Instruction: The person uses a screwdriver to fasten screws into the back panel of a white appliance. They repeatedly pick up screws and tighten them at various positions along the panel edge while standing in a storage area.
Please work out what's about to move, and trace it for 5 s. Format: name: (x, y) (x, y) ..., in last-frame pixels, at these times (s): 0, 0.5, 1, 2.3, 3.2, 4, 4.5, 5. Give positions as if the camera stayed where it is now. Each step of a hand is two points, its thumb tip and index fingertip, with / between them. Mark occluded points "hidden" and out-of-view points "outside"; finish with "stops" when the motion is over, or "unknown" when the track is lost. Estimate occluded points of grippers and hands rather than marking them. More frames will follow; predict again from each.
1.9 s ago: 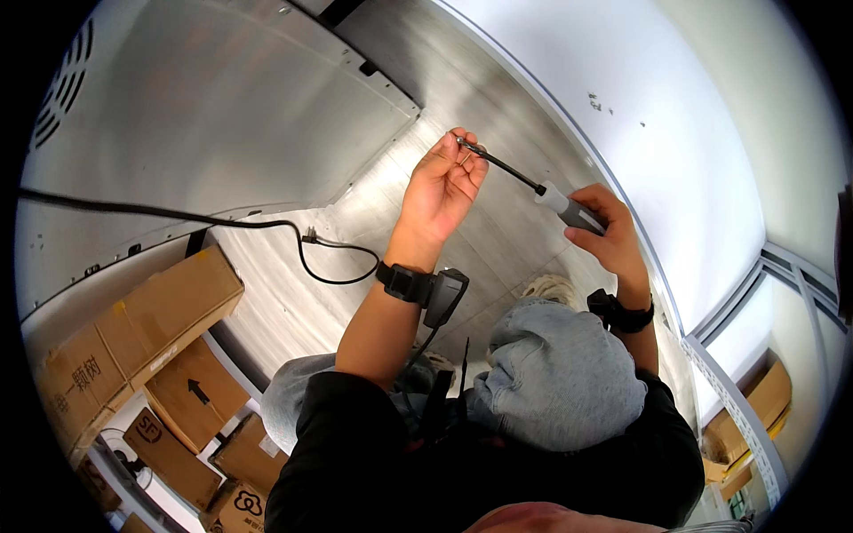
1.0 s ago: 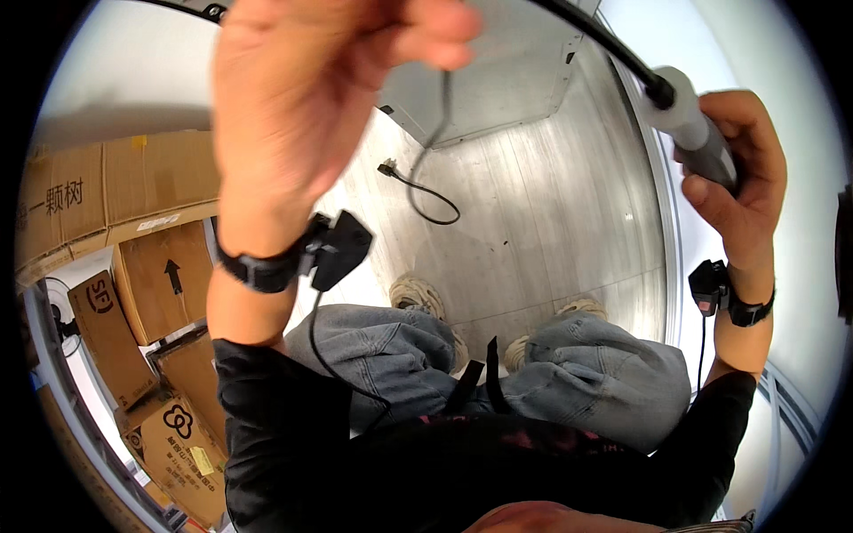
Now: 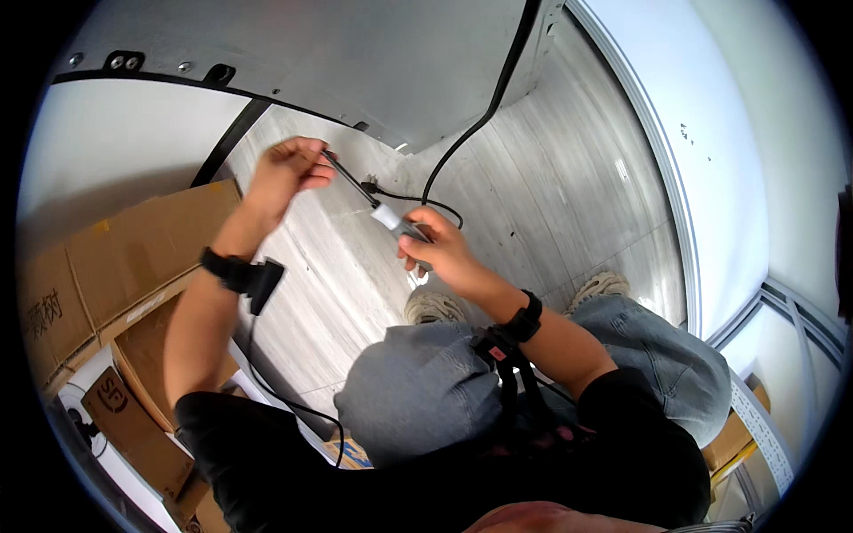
gray-handled screwdriver: (385, 216) (450, 219) (440, 206) (425, 197) (419, 201) (416, 199) (420, 197) (424, 195)
small silver screw: (323, 151) (421, 158) (401, 141) (387, 131) (384, 130) (384, 128) hidden hidden
left hand: (317, 141)/(327, 149) (412, 155)/(421, 154) (393, 141)/(404, 138) (380, 131)/(391, 128) (385, 139)/(402, 136) (392, 142)/(407, 144) (395, 145)/(411, 147) (398, 147)/(412, 150)
right hand: (399, 238)/(401, 227) (453, 237)/(454, 230) (449, 225)/(445, 219) (432, 214)/(431, 213) (430, 210)/(425, 226) (434, 208)/(419, 225) (440, 205)/(424, 227) (443, 204)/(435, 221)

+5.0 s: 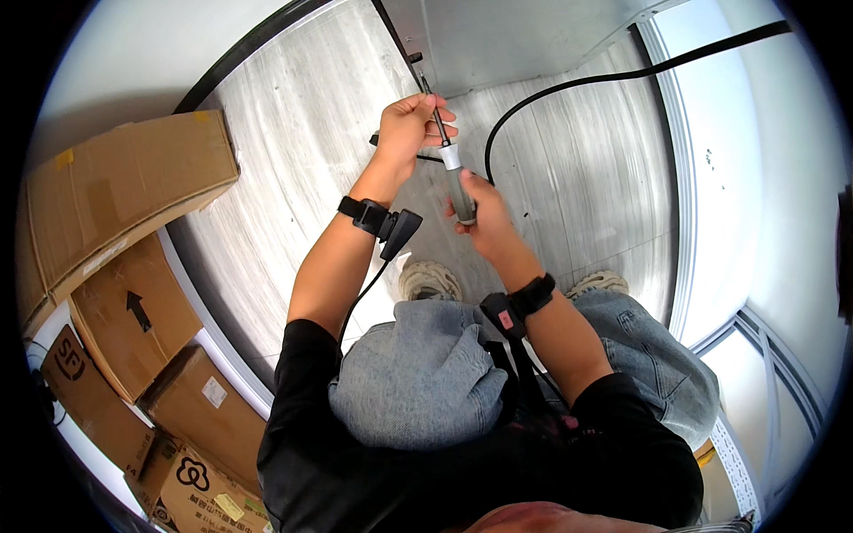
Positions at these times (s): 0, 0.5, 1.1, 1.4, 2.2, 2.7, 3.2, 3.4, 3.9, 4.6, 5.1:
gray-handled screwdriver: (449, 156) (444, 157) (448, 156) (450, 156) (449, 155) (451, 154) (449, 153) (446, 154) (451, 150) (614, 151) (780, 201)
left hand: (432, 98)/(445, 104) (429, 97)/(447, 110) (433, 99)/(452, 114) (436, 104)/(455, 116) (437, 107)/(457, 115) (439, 107)/(457, 115) (431, 106)/(452, 110) (430, 105)/(451, 108) (432, 103)/(452, 105) (535, 133)/(560, 134) (730, 163)/(719, 159)
right hand: (469, 170)/(453, 187) (458, 171)/(447, 186) (465, 172)/(447, 189) (470, 169)/(452, 183) (467, 166)/(450, 178) (468, 163)/(448, 176) (463, 164)/(453, 175) (462, 165)/(441, 178) (466, 166)/(449, 179) (649, 160)/(644, 185) (786, 218)/(772, 223)

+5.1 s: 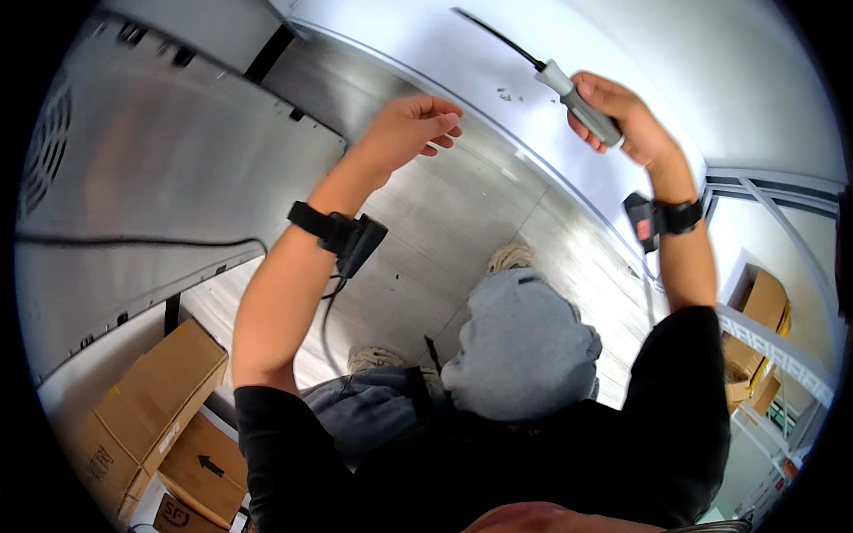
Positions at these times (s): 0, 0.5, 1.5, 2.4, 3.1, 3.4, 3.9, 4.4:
gray-handled screwdriver: (554, 79) (567, 153) (483, 160) (391, 171) (369, 170) (370, 170) stops
small silver screw: hidden hidden (409, 124) (323, 142) (320, 131) stops
left hand: (454, 120)/(457, 120) (490, 109)/(490, 98) (394, 119)/(408, 122) (315, 141)/(327, 139) (316, 131)/(324, 131) stops
right hand: (579, 87)/(570, 111) (578, 160)/(565, 164) (497, 171)/(497, 164) (410, 192)/(415, 170) (378, 191)/(388, 179) (379, 190)/(388, 178) (380, 178)/(384, 177) (388, 171)/(392, 176)

